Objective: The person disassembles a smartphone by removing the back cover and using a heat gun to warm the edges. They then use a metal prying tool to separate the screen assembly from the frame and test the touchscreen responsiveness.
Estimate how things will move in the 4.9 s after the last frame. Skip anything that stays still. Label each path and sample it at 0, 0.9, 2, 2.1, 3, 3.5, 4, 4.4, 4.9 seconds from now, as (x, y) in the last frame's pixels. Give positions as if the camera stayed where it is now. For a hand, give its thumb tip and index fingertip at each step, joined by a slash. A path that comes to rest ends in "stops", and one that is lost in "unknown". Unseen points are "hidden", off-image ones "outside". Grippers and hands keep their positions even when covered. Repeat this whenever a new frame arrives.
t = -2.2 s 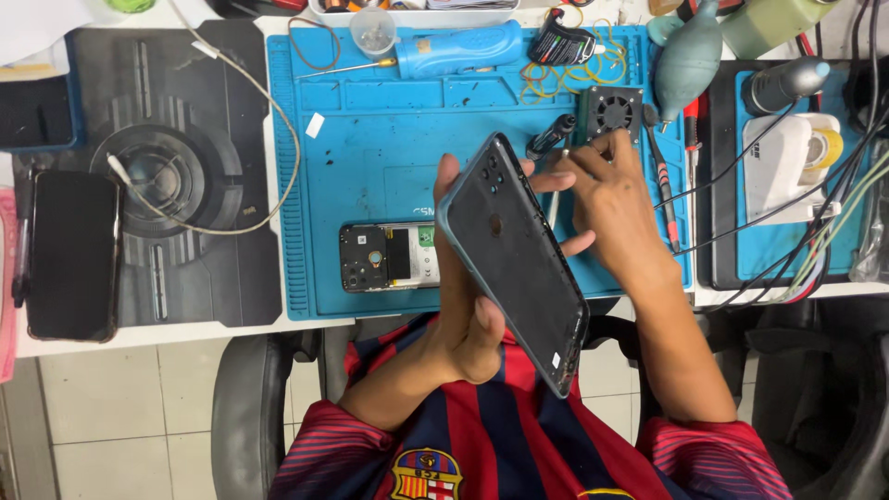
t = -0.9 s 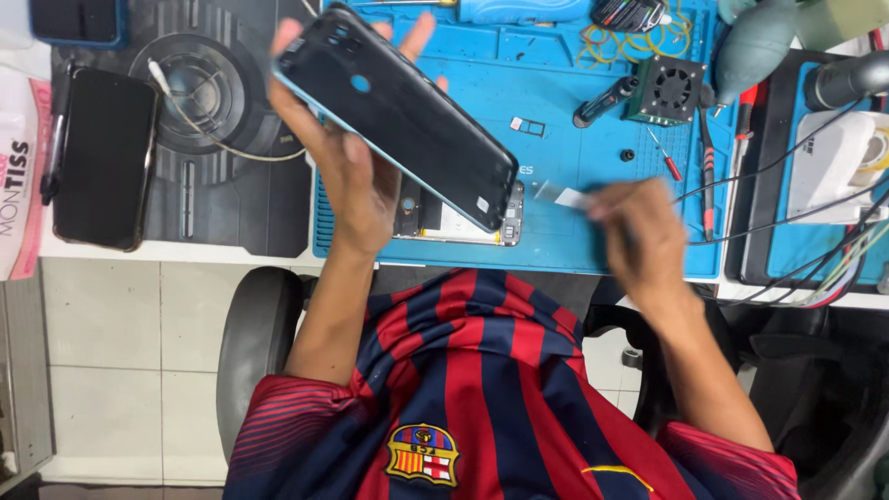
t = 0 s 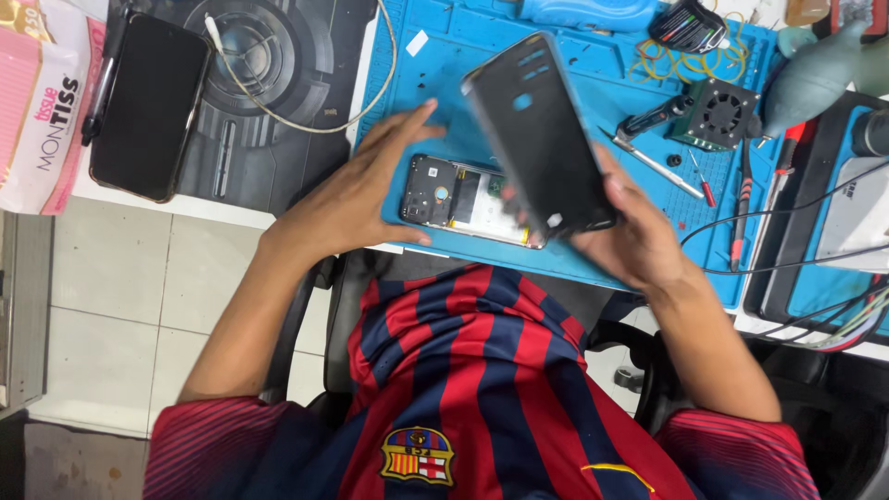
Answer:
blue phone back cover: (542, 136) (506, 172) (528, 153) (529, 154) (548, 170) (565, 147) (563, 167) (579, 149) (636, 137)
opened smartphone body: (475, 201) (503, 187) (528, 161) (528, 161) (540, 180) (558, 156) (559, 172) (576, 154) (633, 142)
left hand: (433, 247)/(434, 104) (459, 202)/(456, 96) (450, 153)/(482, 116) (449, 152)/(479, 121) (496, 147)/(507, 119) (550, 132)/(565, 89) (584, 75)/(581, 83) (620, 124)/(626, 97) (603, 85)/(616, 50)
right hand: (608, 179)/(544, 142) (534, 229)/(518, 173) (584, 188)/(576, 146) (584, 189)/(578, 148) (589, 211)/(599, 189) (587, 184)/(614, 167) (594, 203)/(617, 183) (613, 186)/(635, 176) (662, 162)/(670, 163)

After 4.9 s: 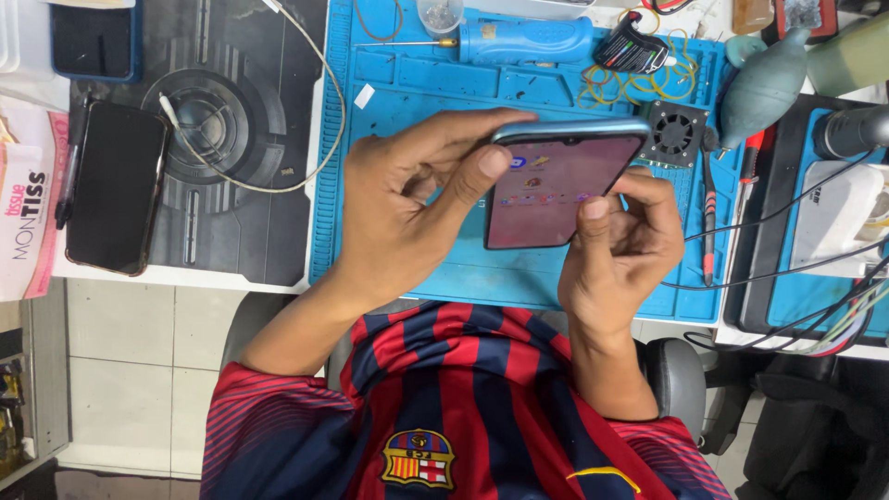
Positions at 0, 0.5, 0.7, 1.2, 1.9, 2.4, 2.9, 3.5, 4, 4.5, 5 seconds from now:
blue phone back cover: (556, 181) (523, 194) (533, 198) (550, 202) (550, 210) (549, 207) (555, 207) (556, 214) (557, 216) (549, 210) (498, 150)
opened smartphone body: (553, 186) (520, 198) (530, 202) (547, 206) (547, 214) (546, 211) (552, 211) (552, 218) (554, 219) (546, 213) (494, 154)
left hand: (503, 147)/(515, 110) (480, 122)/(500, 119) (481, 123)/(507, 121) (496, 119)/(522, 117) (515, 131)/(539, 117) (511, 129)/(534, 116) (509, 129)/(531, 119) (508, 134)/(533, 125) (513, 138)/(537, 130) (499, 132)/(523, 124) (417, 89)/(441, 82)
right hand: (592, 196)/(602, 194) (584, 232)/(576, 196) (606, 221)/(545, 179) (622, 222)/(524, 182) (622, 212)/(561, 177) (624, 221)/(563, 179) (626, 224)/(514, 183) (671, 229)/(502, 169) (675, 231)/(503, 172) (632, 211)/(500, 177) (598, 239)/(560, 192)

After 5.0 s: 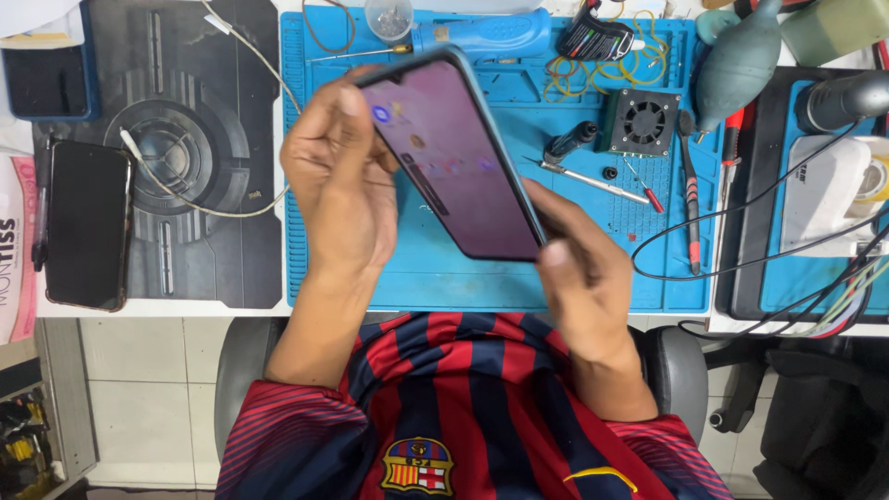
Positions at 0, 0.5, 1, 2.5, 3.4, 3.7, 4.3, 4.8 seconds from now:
blue phone back cover: (453, 156) (444, 145) (457, 163) (515, 209) (517, 213) (516, 213) (446, 167) (445, 154)
opened smartphone body: (449, 160) (438, 150) (448, 168) (513, 214) (515, 218) (514, 217) (440, 171) (439, 160)
left hand: (359, 103)/(387, 92) (323, 105)/(358, 87) (464, 172)/(368, 36) (552, 198)/(517, 126) (554, 205)/(527, 151) (551, 203)/(522, 149) (430, 107)/(403, 78) (362, 67)/(378, 65)
right hand: (562, 238)/(526, 190) (548, 226)/(570, 206) (512, 271)/(525, 223) (574, 231)/(548, 201) (590, 215)/(541, 178) (587, 215)/(553, 184) (557, 268)/(527, 219) (520, 252)/(532, 210)

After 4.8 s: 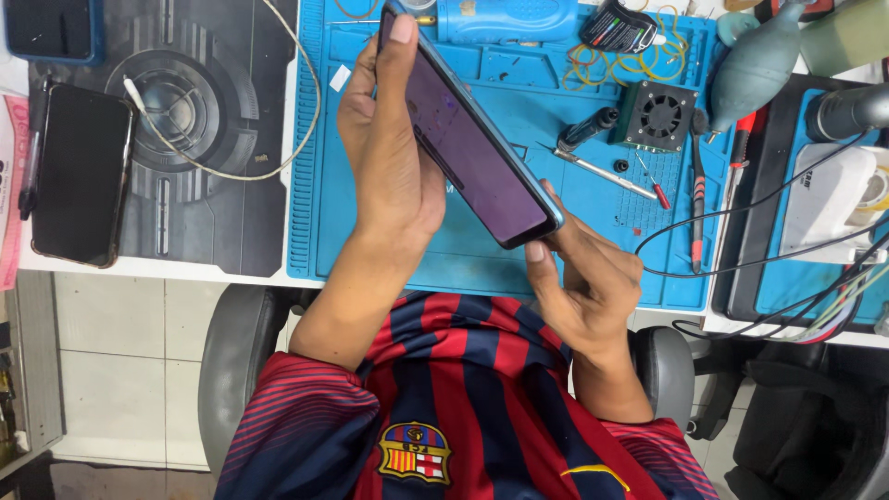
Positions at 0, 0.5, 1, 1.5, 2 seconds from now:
blue phone back cover: (469, 132) (468, 137) (466, 137) (467, 157) (479, 174)
opened smartphone body: (463, 137) (461, 143) (459, 143) (462, 161) (476, 178)
left hand: (395, 32)/(408, 34) (404, 39)/(407, 28) (420, 51)/(406, 35) (486, 94)/(443, 63) (540, 162)/(495, 114)
right hand: (534, 239)/(551, 197) (545, 237)/(568, 199) (559, 241)/(577, 216) (538, 262)/(545, 214) (520, 250)/(528, 206)

